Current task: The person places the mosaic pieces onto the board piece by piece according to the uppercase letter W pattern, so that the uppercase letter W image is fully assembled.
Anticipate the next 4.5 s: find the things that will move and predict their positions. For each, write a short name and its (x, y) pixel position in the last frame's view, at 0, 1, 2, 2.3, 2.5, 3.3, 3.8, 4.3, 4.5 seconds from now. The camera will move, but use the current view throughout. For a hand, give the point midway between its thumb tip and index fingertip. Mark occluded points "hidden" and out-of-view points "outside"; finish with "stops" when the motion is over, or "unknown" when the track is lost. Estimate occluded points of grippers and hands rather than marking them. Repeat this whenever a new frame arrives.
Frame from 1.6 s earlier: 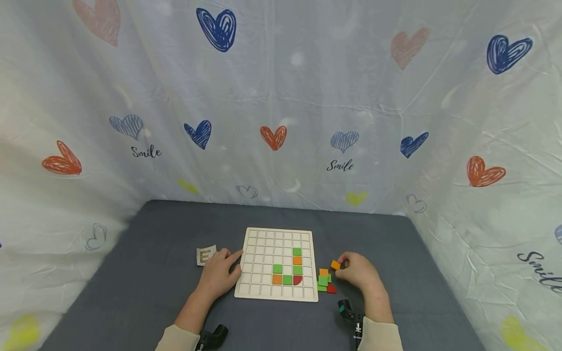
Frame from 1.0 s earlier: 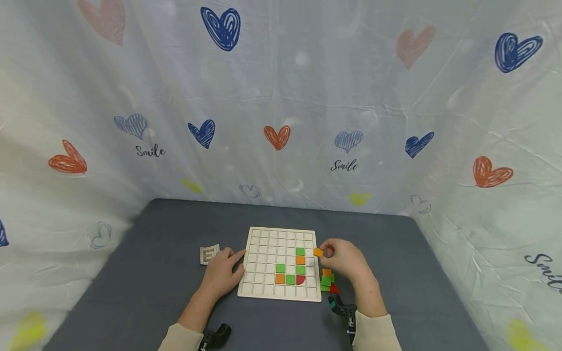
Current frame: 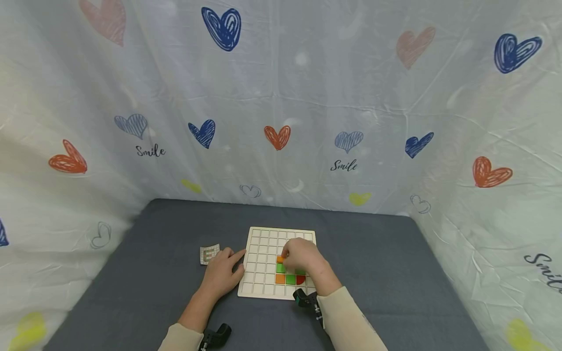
green square tile: (326, 281) (326, 281) (326, 281) (328, 274) (327, 264) (295, 252) (276, 265) (269, 280) (269, 281)
right hand: (284, 264) (302, 255) (327, 284) (329, 278) (329, 269) (297, 257) (278, 268) (271, 281) (270, 281)

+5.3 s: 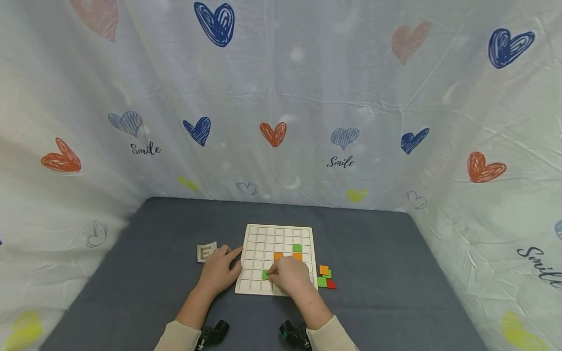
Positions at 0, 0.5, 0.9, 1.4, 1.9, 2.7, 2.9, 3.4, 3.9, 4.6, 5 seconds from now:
red quarter-circle tile: (331, 285) (331, 285) (331, 285) (330, 279) (331, 271) (333, 258) (323, 251) (296, 247) (279, 249) (257, 272) (256, 272)
right hand: (265, 277) (282, 263) (315, 270) (330, 283) (329, 284) (331, 259) (323, 251) (297, 248) (278, 248) (257, 272) (256, 275)

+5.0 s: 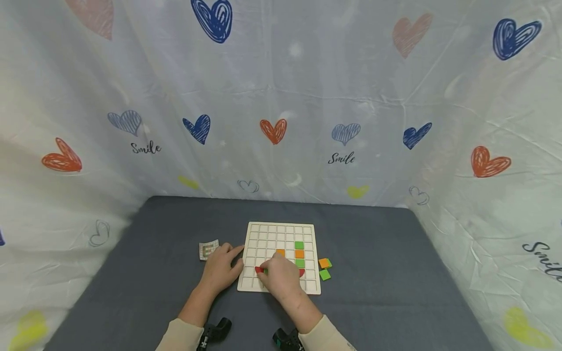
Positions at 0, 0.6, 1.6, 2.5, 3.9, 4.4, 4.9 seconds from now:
green square tile: hidden hidden (328, 265) (331, 260) (279, 248) (260, 263) (258, 261)
right hand: (257, 273) (273, 255) (325, 265) (330, 265) (277, 251) (258, 264) (256, 264)

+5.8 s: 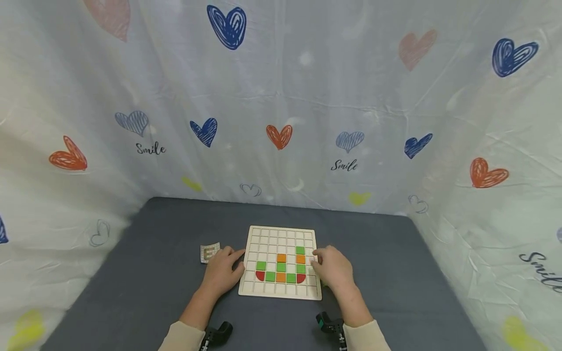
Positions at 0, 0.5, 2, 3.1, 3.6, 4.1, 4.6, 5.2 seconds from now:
orange square tile: (331, 265) (330, 266) (261, 253) stops
green square tile: (326, 280) (326, 280) (326, 280) (326, 280) (325, 280) (324, 280) (326, 281) (322, 266)
right hand: (310, 261) (326, 268) (260, 256) (262, 258) (301, 265) (322, 281) (324, 285) (319, 270)

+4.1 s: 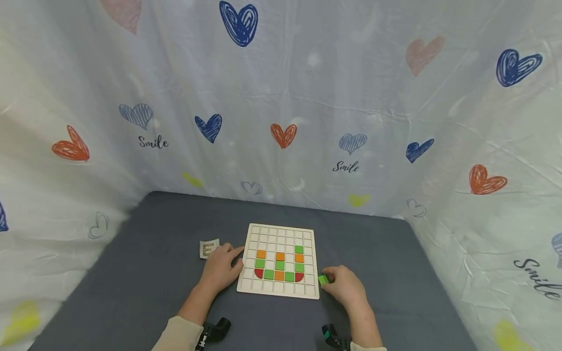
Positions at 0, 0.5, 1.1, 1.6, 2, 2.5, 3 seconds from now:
green square tile: (323, 280) (324, 281) (322, 266) (300, 248) (285, 242) (265, 243) (262, 246)
right hand: (321, 281) (323, 284) (319, 269) (301, 252) (283, 246) (262, 245) (259, 248)

